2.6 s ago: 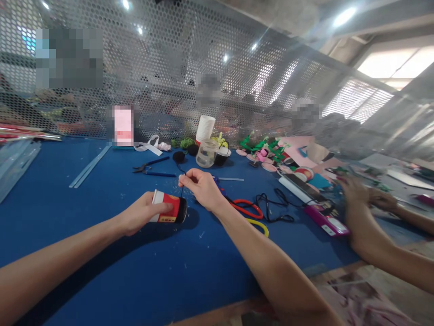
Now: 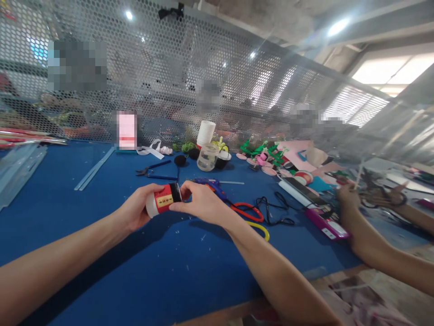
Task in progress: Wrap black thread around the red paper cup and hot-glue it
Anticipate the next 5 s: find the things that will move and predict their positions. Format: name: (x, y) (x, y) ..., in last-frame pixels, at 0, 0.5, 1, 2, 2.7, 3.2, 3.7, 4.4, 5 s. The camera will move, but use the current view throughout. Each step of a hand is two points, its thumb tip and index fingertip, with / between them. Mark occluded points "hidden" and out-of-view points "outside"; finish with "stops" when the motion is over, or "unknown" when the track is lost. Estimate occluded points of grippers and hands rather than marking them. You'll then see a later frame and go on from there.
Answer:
red paper cup: (163, 199) (166, 202) (171, 202) (169, 213) (167, 209) (166, 204) stops
blue hot glue gun: (212, 187) (212, 187) (212, 187) (212, 187) (211, 184) (209, 174) (204, 198) (202, 200) (202, 205)
left hand: (166, 188)/(169, 193) (171, 194)/(172, 197) (179, 209)/(177, 212) (179, 203)/(175, 211) (176, 201)/(168, 210) (173, 197)/(164, 207) (172, 197)/(163, 207) (173, 196)/(166, 204) (171, 196)/(166, 204)
right hand: (172, 205)/(181, 199) (176, 201)/(186, 205) (185, 194)/(189, 202) (185, 199)/(169, 196) (214, 192)/(215, 191) (202, 183)/(201, 189) (199, 209)/(207, 217) (200, 210)/(206, 218) (204, 212)/(204, 218)

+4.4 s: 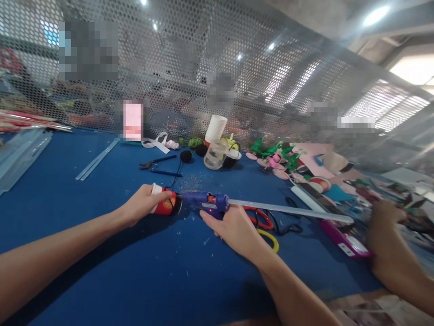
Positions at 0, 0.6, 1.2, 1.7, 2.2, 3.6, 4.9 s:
blue hot glue gun: (207, 202) (208, 208) (207, 211) (207, 211) (209, 207) (211, 196) (215, 202)
left hand: (175, 194)/(168, 202) (174, 193)/(168, 202) (175, 192)/(171, 201) (175, 192)/(168, 202) (173, 195)/(164, 204) (175, 204)/(165, 213) (175, 202)/(162, 211)
right hand: (204, 211)/(210, 220) (208, 214)/(208, 220) (207, 218)/(206, 221) (207, 218)/(205, 221) (209, 215)/(206, 218) (206, 207)/(214, 221) (209, 212)/(225, 228)

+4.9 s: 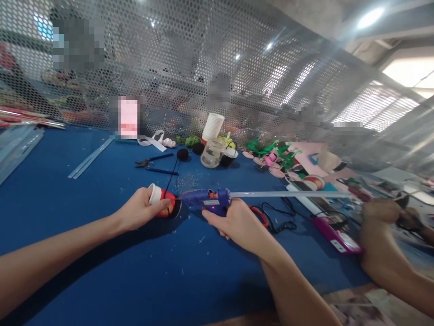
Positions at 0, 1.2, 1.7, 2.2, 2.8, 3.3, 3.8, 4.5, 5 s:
blue hot glue gun: (210, 200) (206, 206) (203, 211) (203, 211) (215, 194) (216, 182) (226, 191) stops
black thread: (170, 179) (171, 180) (171, 180) (171, 180) (171, 180) (171, 179) (173, 181) (183, 188) (183, 188)
left hand: (170, 201)/(158, 210) (170, 195)/(156, 204) (170, 193)/(162, 203) (170, 193)/(162, 203) (170, 196)/(158, 204) (171, 198)/(158, 207) (174, 203)/(167, 213) (174, 199)/(168, 204) (177, 204)/(168, 211)
right hand: (204, 210)/(220, 226) (206, 215)/(207, 223) (205, 218)/(203, 223) (205, 217)/(204, 223) (207, 204)/(214, 216) (212, 182)/(217, 193) (172, 183)/(175, 194) (185, 175)/(186, 180) (183, 178)/(184, 183)

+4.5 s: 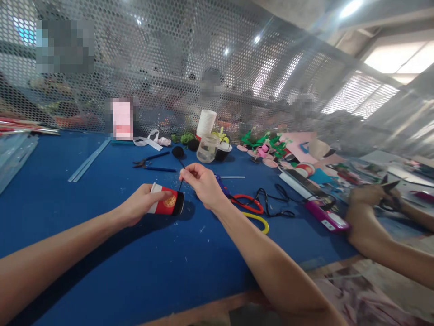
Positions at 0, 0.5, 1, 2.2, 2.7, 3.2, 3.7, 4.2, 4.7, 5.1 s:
red paper cup: (166, 201) (169, 200) (169, 199) (168, 203) (167, 205) (166, 193) (165, 199) (161, 199) (156, 197) (153, 197)
blue hot glue gun: (220, 182) (220, 182) (220, 182) (220, 182) (220, 182) (220, 182) (220, 182) (220, 182) (209, 172) (197, 186)
black thread: (181, 183) (181, 183) (180, 179) (176, 179) (174, 178) (175, 174) (168, 172) stops
left hand: (173, 194)/(168, 200) (176, 199)/(168, 205) (175, 201)/(170, 206) (173, 210)/(165, 217) (169, 212)/(166, 219) (172, 204)/(172, 206) (174, 195)/(169, 202) (170, 194)/(161, 202) (164, 189)/(156, 197) (160, 189)/(152, 199)
right hand: (182, 170)/(183, 176) (180, 174)/(182, 179) (177, 176)/(180, 181) (172, 186)/(175, 190) (169, 189)/(173, 192) (175, 181)/(170, 187) (180, 193)/(167, 187) (206, 172)/(204, 173) (213, 183)/(213, 176) (194, 199)/(194, 205)

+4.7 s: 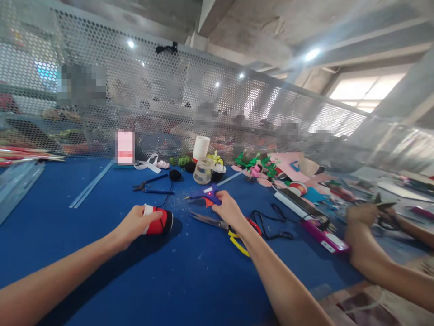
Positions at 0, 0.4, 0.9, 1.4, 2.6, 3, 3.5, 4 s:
blue hot glue gun: (207, 196) (194, 210) (186, 220) (185, 224) (187, 220) (189, 219) (190, 219) (188, 222)
left hand: (165, 212)/(157, 221) (161, 213)/(153, 223) (162, 210)/(161, 218) (161, 208)/(159, 218) (163, 214)/(151, 226) (163, 216)/(149, 227) (163, 217)/(149, 228) (164, 213)/(152, 225)
right hand: (213, 205)/(212, 197) (194, 222)/(194, 229) (189, 230)/(189, 230) (189, 233)/(189, 235) (193, 229)/(194, 232) (194, 228)/(200, 236) (194, 228)/(204, 243) (194, 231)/(196, 234)

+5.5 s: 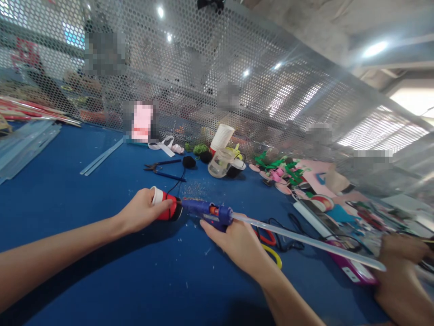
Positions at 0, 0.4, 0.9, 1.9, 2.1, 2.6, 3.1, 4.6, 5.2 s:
red paper cup: (166, 206) (167, 206) (167, 205) (164, 203) (164, 204) (167, 205) (170, 210) (171, 217) (171, 214)
blue hot glue gun: (212, 213) (210, 210) (211, 211) (203, 223) (210, 217) (227, 186) (227, 200) stops
black thread: (177, 184) (176, 183) (177, 183) (177, 183) (177, 183) (177, 182) (179, 183) (186, 200) (183, 189)
left hand: (173, 201)/(156, 209) (173, 205)/(157, 212) (173, 203)/(157, 210) (171, 195)/(162, 204) (171, 196)/(162, 203) (174, 202)/(157, 210) (176, 209)/(160, 217) (179, 211)/(167, 221) (177, 214)/(166, 225)
right hand: (205, 220)/(210, 230) (205, 218)/(212, 231) (205, 219)/(211, 229) (203, 228)/(201, 231) (204, 224)/(207, 230) (223, 188)/(224, 199) (205, 188)/(207, 198) (186, 190)/(188, 194) (181, 194)/(183, 197)

